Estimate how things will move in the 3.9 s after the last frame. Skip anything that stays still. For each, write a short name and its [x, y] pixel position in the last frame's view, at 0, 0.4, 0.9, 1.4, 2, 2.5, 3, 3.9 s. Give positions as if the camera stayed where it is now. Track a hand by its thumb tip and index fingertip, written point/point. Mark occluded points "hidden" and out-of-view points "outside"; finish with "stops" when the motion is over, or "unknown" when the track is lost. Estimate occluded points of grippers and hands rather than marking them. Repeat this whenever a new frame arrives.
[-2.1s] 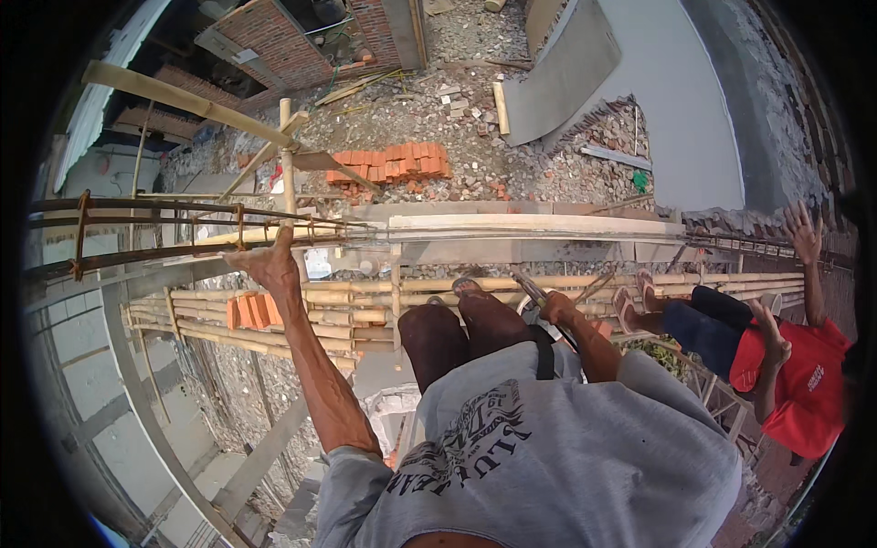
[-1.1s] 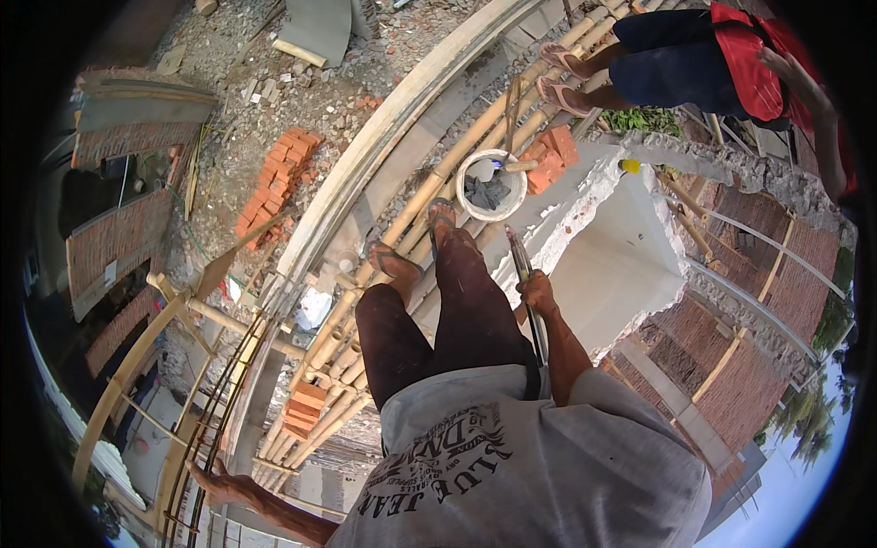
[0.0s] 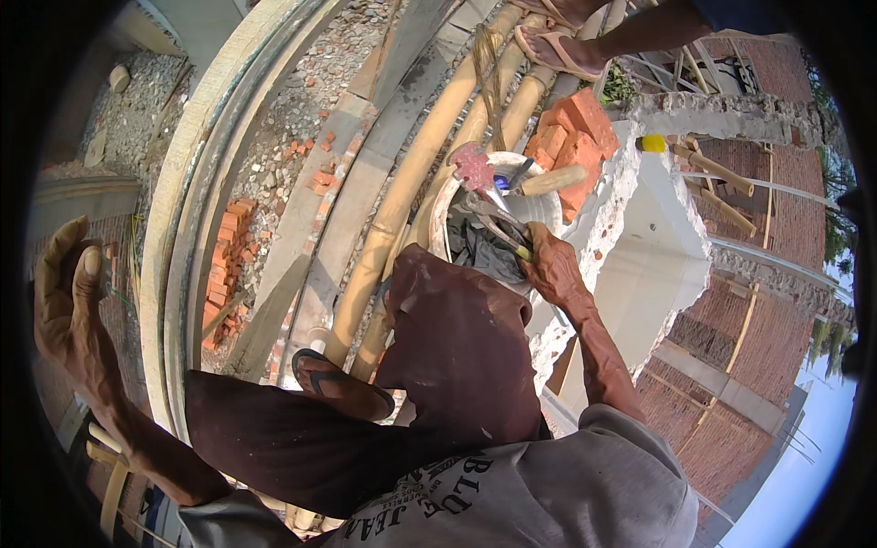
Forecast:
rebar bender with chrome handle and red head: [510, 219] [511, 231] [511, 231] [511, 231] [513, 230] [528, 164] [476, 14] outside
pincers with yellow-green handles: [502, 233] [568, 241] [532, 255] [537, 309] stops
long steel rebar rod: [200, 162] [200, 162] [200, 162] [200, 162] [200, 162] [200, 162] [200, 162] [221, 99]
left hand: [93, 251]/[77, 228] [169, 250]/[143, 228] [176, 263]/[158, 259] [176, 245]/[167, 248] [172, 236]/[164, 248] [176, 235]/[166, 250] [179, 234]/[170, 242] [172, 238]/[163, 254]
right hand: [524, 256]/[531, 231] [572, 252]/[580, 249] [544, 255]/[560, 239] [545, 284]/[593, 256] [540, 295]/[567, 290] [538, 276]/[522, 292] [521, 125]/[530, 152] [548, 50]/[569, 78]

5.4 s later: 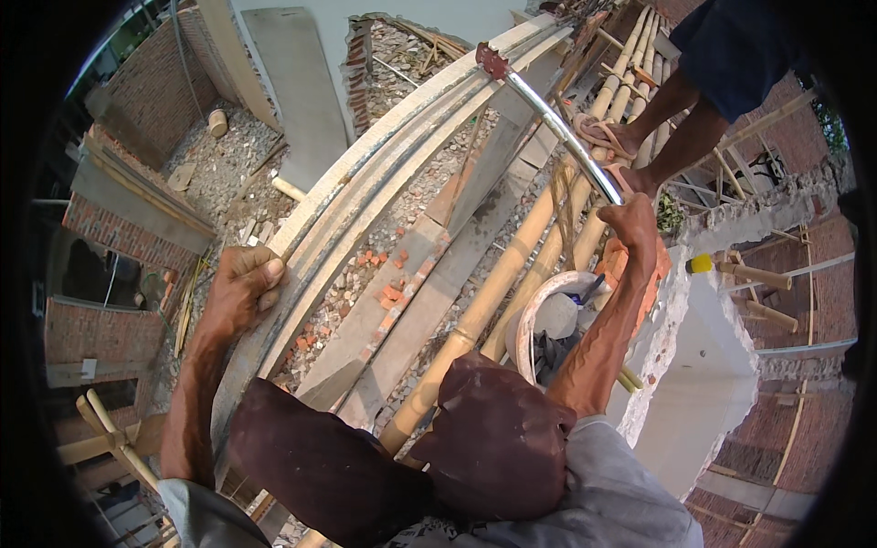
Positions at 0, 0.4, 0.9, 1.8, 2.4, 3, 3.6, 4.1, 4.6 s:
rebar bender with chrome handle and red head: [554, 122] [547, 121] [549, 121] [639, 94] [583, 139] [550, 126] [551, 116] [561, 124] [559, 109]
left hand: [281, 258]/[275, 288] [280, 258]/[273, 287] [282, 260]/[270, 292] [289, 287]/[269, 261] [287, 273]/[265, 272] [276, 283]/[267, 282] [272, 275]/[263, 289] [277, 268]/[264, 286] [280, 279]/[272, 289]
right hand: [608, 215]/[620, 219] [597, 212]/[611, 219] [595, 202]/[609, 200] [620, 190]/[625, 196] [591, 250]/[603, 259] [587, 216]/[607, 230] [599, 199]/[614, 194] [623, 198]/[625, 209] [634, 182]/[645, 203]

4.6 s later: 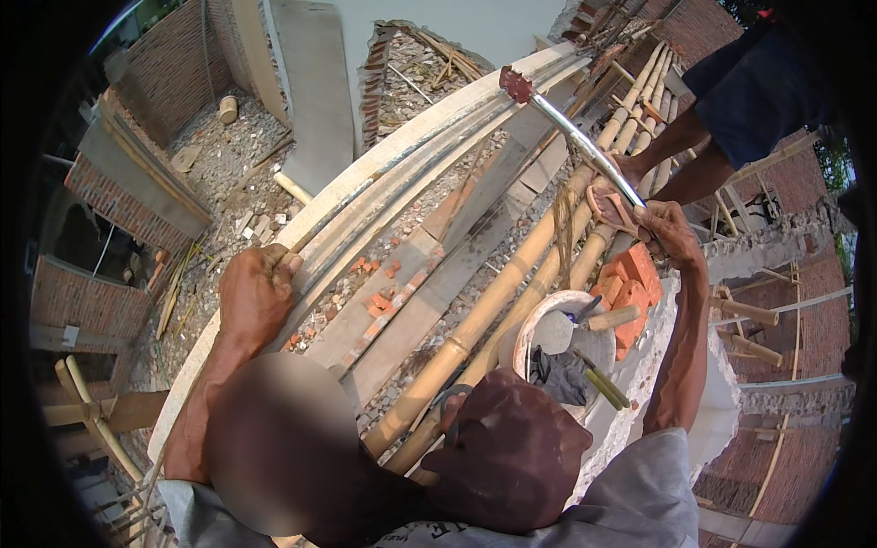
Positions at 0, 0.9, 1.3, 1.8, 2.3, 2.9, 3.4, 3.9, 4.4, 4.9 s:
rebar bender with chrome handle and red head: [575, 136] [565, 146] [577, 135] [578, 141] [567, 145] [559, 144] [565, 147] [605, 132] [625, 161] [626, 203]
left hand: [292, 265]/[282, 274] [297, 240]/[286, 273] [318, 237]/[323, 256] [314, 245]/[315, 264] [297, 233]/[302, 251] [297, 234]/[298, 256] [294, 254]/[289, 259] [303, 256]/[277, 211] [290, 233]/[269, 234] [298, 241]/[257, 248]
right hand: [639, 210]/[646, 231] [604, 232]/[615, 237] [596, 206]/[605, 212] [618, 226]/[632, 232] [607, 232]/[614, 232] [599, 230]/[606, 231] [606, 228]/[615, 223] [601, 221]/[611, 233] [585, 252]/[589, 257] [566, 280]/[575, 275]

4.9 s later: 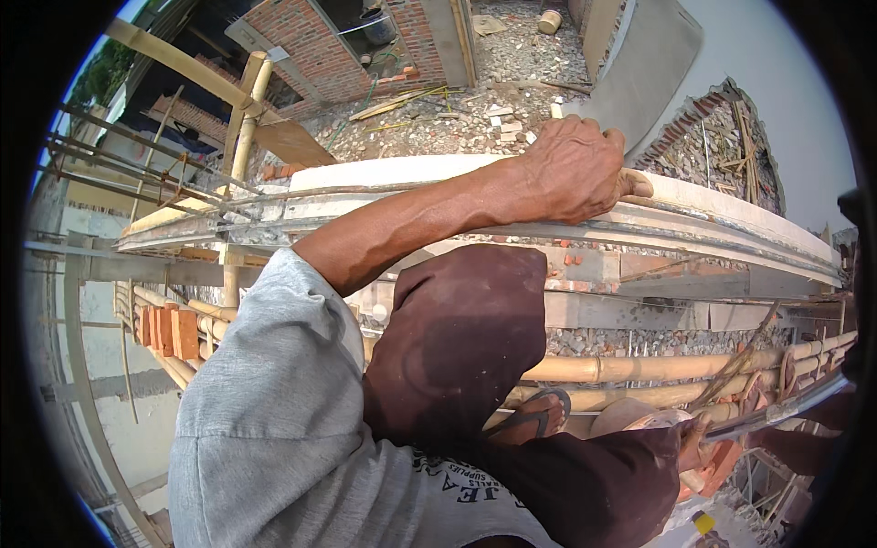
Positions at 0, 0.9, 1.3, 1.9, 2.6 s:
rebar bender with chrome handle and red head: [781, 411] [798, 373] [806, 374] [794, 382] [791, 310]
left hand: [634, 187]/[590, 152] [466, 153]/[437, 125] [446, 155]/[409, 163] [434, 164]/[395, 158] [448, 157]/[407, 168]
right hand: [706, 413]/[710, 416] [707, 383]/[702, 393] [729, 383]/[723, 393] [724, 379]/[716, 386] [688, 375]/[680, 381]

